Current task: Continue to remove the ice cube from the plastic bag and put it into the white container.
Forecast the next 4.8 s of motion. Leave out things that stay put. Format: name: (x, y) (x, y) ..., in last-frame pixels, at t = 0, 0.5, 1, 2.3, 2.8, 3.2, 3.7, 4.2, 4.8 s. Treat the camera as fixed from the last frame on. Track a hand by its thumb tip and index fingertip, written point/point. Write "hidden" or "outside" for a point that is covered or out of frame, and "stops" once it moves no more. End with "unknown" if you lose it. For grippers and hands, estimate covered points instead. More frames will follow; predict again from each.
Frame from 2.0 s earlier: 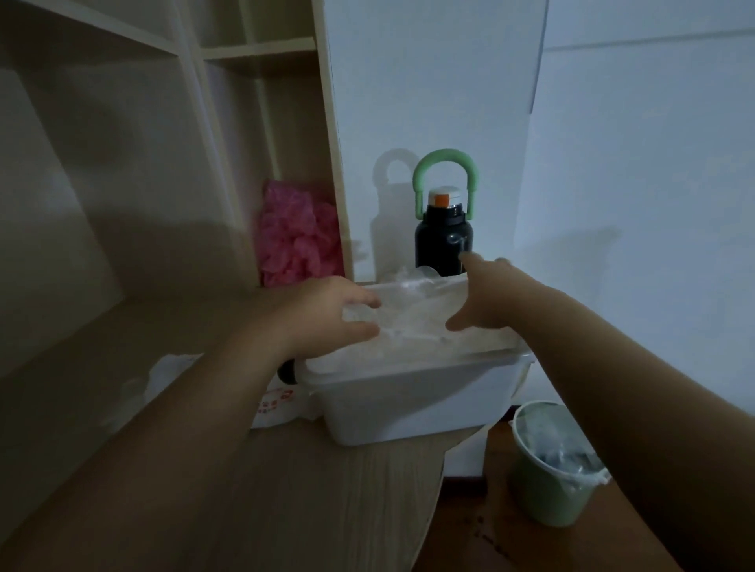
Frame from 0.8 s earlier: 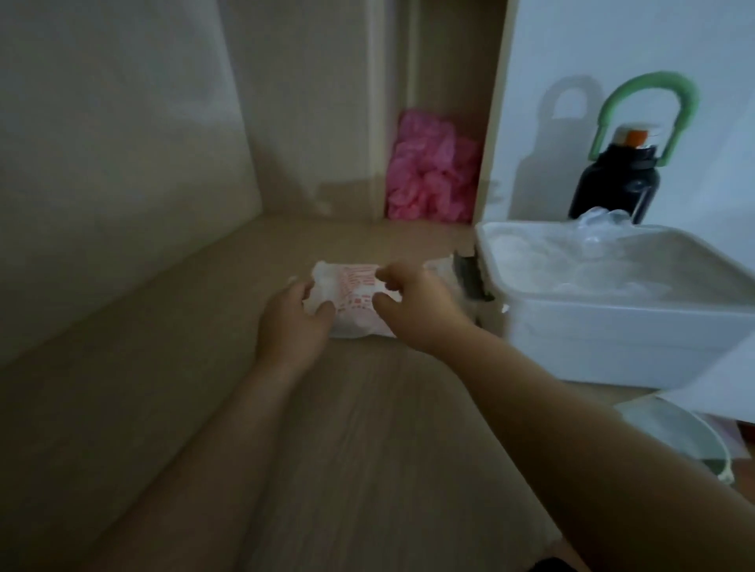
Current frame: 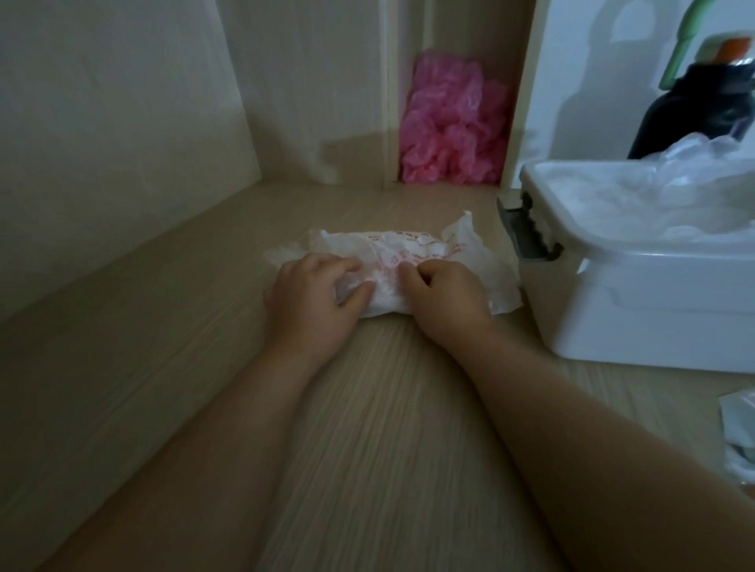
white plastic bag with red print: (403, 261) (406, 257) (410, 262) (430, 293) stops
clear plastic glove: hidden (365, 287) (365, 270) (354, 224) (500, 91) (599, 80) (724, 199) (651, 238) hidden
left hand: (375, 279)/(361, 268) (362, 289)/(359, 288) (341, 262)/(348, 267) (358, 206)/(326, 153) (455, 75)/(458, 43) (525, 106)/(535, 54) (673, 233)/(658, 235) (615, 254)/(601, 265) (501, 122)/(516, 110)
right hand: (403, 260)/(411, 299) (391, 273)/(386, 257) (413, 253)/(411, 273) (413, 97)/(413, 110) outside (742, 29)/(714, 26) outside (711, 275)/(672, 256) (574, 83)/(559, 115)

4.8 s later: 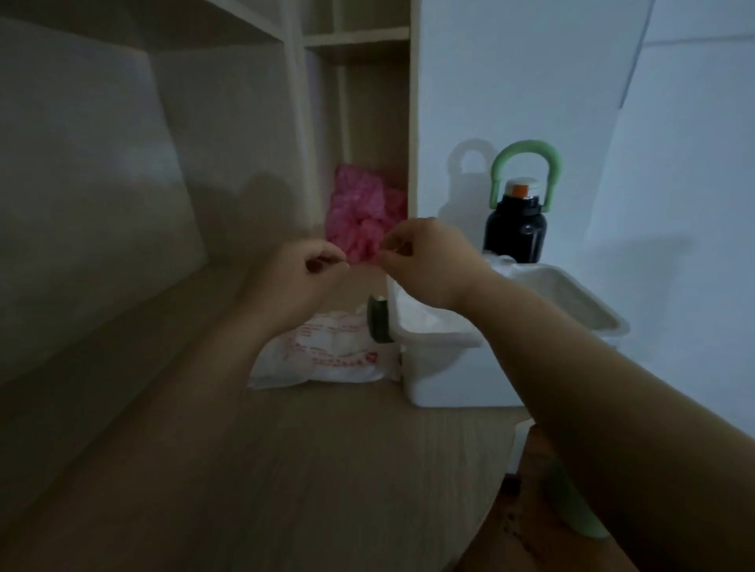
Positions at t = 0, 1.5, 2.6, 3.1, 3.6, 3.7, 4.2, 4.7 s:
white plastic bag with red print: (328, 351) (291, 346) (286, 341) (283, 336) (298, 337) (294, 337) (325, 346) (325, 346)
clear plastic glove: hidden (245, 361) (255, 355) (247, 355) (238, 355) (222, 349) (240, 330) (282, 317)
left hand: (346, 263)/(350, 260) (229, 366)/(206, 340) (244, 349)/(251, 352) (266, 357)/(261, 353) (186, 337)/(203, 333) (177, 321)/(184, 327) (244, 286)/(248, 271) (238, 287)/(245, 301)
right hand: (375, 250)/(377, 260) (306, 326)/(300, 332) (297, 331)/(292, 339) (280, 345)/(284, 336) (272, 386)/(304, 335) (257, 373)/(290, 323) (252, 279)/(270, 296) (308, 267)/(307, 276)

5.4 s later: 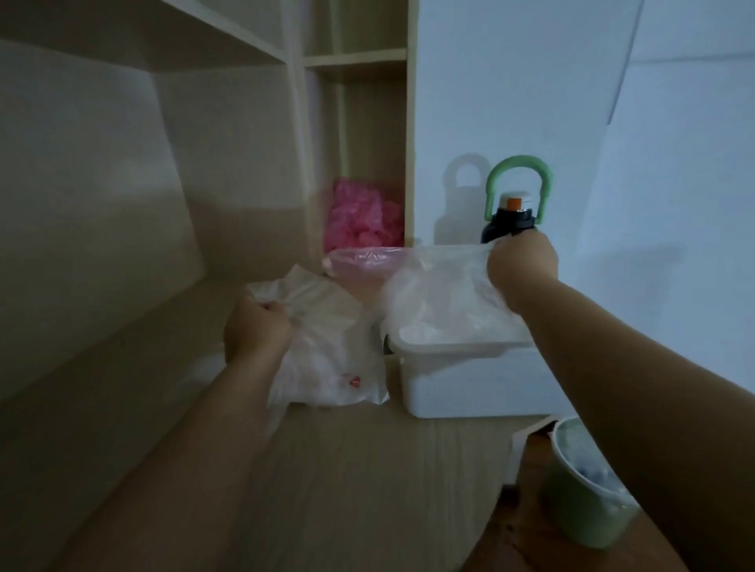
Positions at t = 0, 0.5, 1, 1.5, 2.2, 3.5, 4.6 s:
clear plastic glove: (436, 289) (501, 307) (482, 331) hidden hidden hidden hidden
clear plastic glove: (316, 336) (376, 414) (376, 414) (376, 414) (289, 391) (487, 302) (480, 318)
left hand: (269, 302)/(259, 305) (492, 311)/(489, 302) (450, 339)/(460, 336) (364, 289)/(368, 286) (291, 345)/(292, 342) (431, 287)/(442, 287) (455, 329)/(450, 313)
right hand: (504, 248)/(493, 257) (547, 264)/(562, 255) (507, 351)/(497, 319) (413, 271)/(415, 269) (314, 357)/(345, 352) (547, 300)/(548, 305) (506, 336)/(499, 305)

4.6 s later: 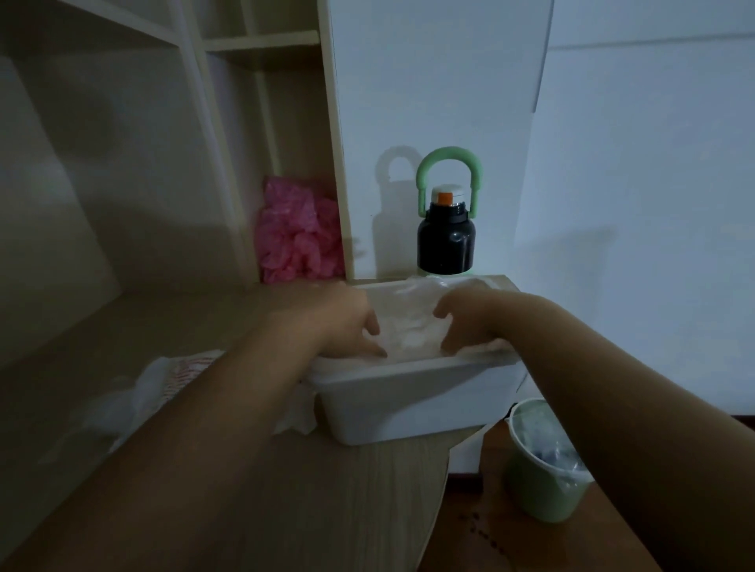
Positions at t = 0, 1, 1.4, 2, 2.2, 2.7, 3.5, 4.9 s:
white plastic bag with red print: (189, 377) (189, 377) (190, 390) (203, 397) (207, 398) (206, 394) (221, 383) (221, 383)
clear plastic glove: hidden hidden hidden (180, 409) (173, 411) (145, 406) (176, 444) (406, 318)
left hand: (381, 344)/(379, 324) (134, 446)/(118, 419) (164, 416)/(170, 399) (163, 416)/(165, 417) (154, 411)/(157, 413) (65, 403)/(70, 401) (110, 415)/(131, 399) (380, 311)/(373, 288)
right hand: (438, 345)/(432, 310) (178, 432)/(208, 389) (207, 385)/(207, 414) (225, 376)/(221, 394) (224, 376)/(224, 396) (203, 385)/(206, 393) (244, 333)/(163, 383) (458, 323)/(453, 295)

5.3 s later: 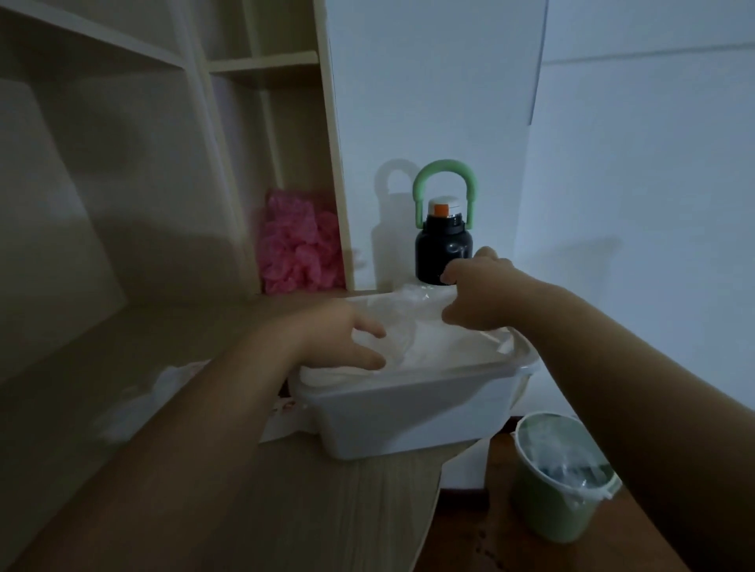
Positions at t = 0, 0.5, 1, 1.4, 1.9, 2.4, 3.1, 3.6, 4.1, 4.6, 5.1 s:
white plastic bag with red print: (281, 416) (281, 416) (281, 416) (281, 416) (202, 399) (205, 398) (208, 405) (233, 407) stops
clear plastic glove: (413, 330) (406, 354) hidden hidden hidden hidden hidden hidden hidden hidden hidden
clear plastic glove: hidden hidden hidden hidden (180, 416) (185, 415) (168, 416) (148, 388) (170, 434) (171, 439) (163, 433)
left hand: (385, 363)/(392, 332) (370, 371)/(381, 366) (249, 306)/(256, 287) (155, 433)/(152, 402) (163, 416)/(165, 413) (169, 416)/(171, 423) (123, 401)/(121, 405) (82, 396)/(85, 403) (134, 405)/(171, 426) (140, 413)/(123, 371) (116, 428)/(106, 371)
right hand: (447, 313)/(443, 282) (431, 374)/(421, 345) (274, 302)/(281, 302) (181, 413)/(200, 364) (220, 374)/(218, 408) (219, 369)/(223, 400) (223, 380)/(226, 401) (200, 355)/(181, 386) (168, 417)/(167, 383) (152, 446)/(167, 382) (205, 399)/(200, 396)

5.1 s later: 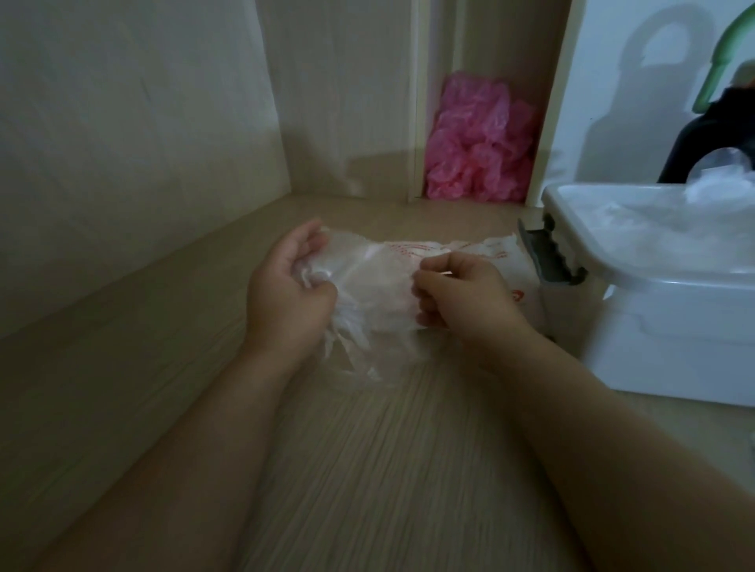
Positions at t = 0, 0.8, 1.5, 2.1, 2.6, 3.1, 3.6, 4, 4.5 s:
clear plastic glove: (368, 301) (369, 296) outside outside (753, 183) (710, 221) (696, 263) hidden hidden
left hand: (324, 284)/(324, 219) (274, 244)/(206, 197) (716, 133)/(671, 110) outside (671, 194)/(672, 195) (693, 259)/(664, 203) (667, 274)/(647, 260) (577, 131)/(573, 119) (347, 301)/(337, 271)
right hand: (411, 276)/(410, 270) (443, 223)/(436, 207) outside outside outside outside/(717, 167) (752, 290)/(713, 254) (657, 102)/(643, 132) (395, 286)/(416, 237)

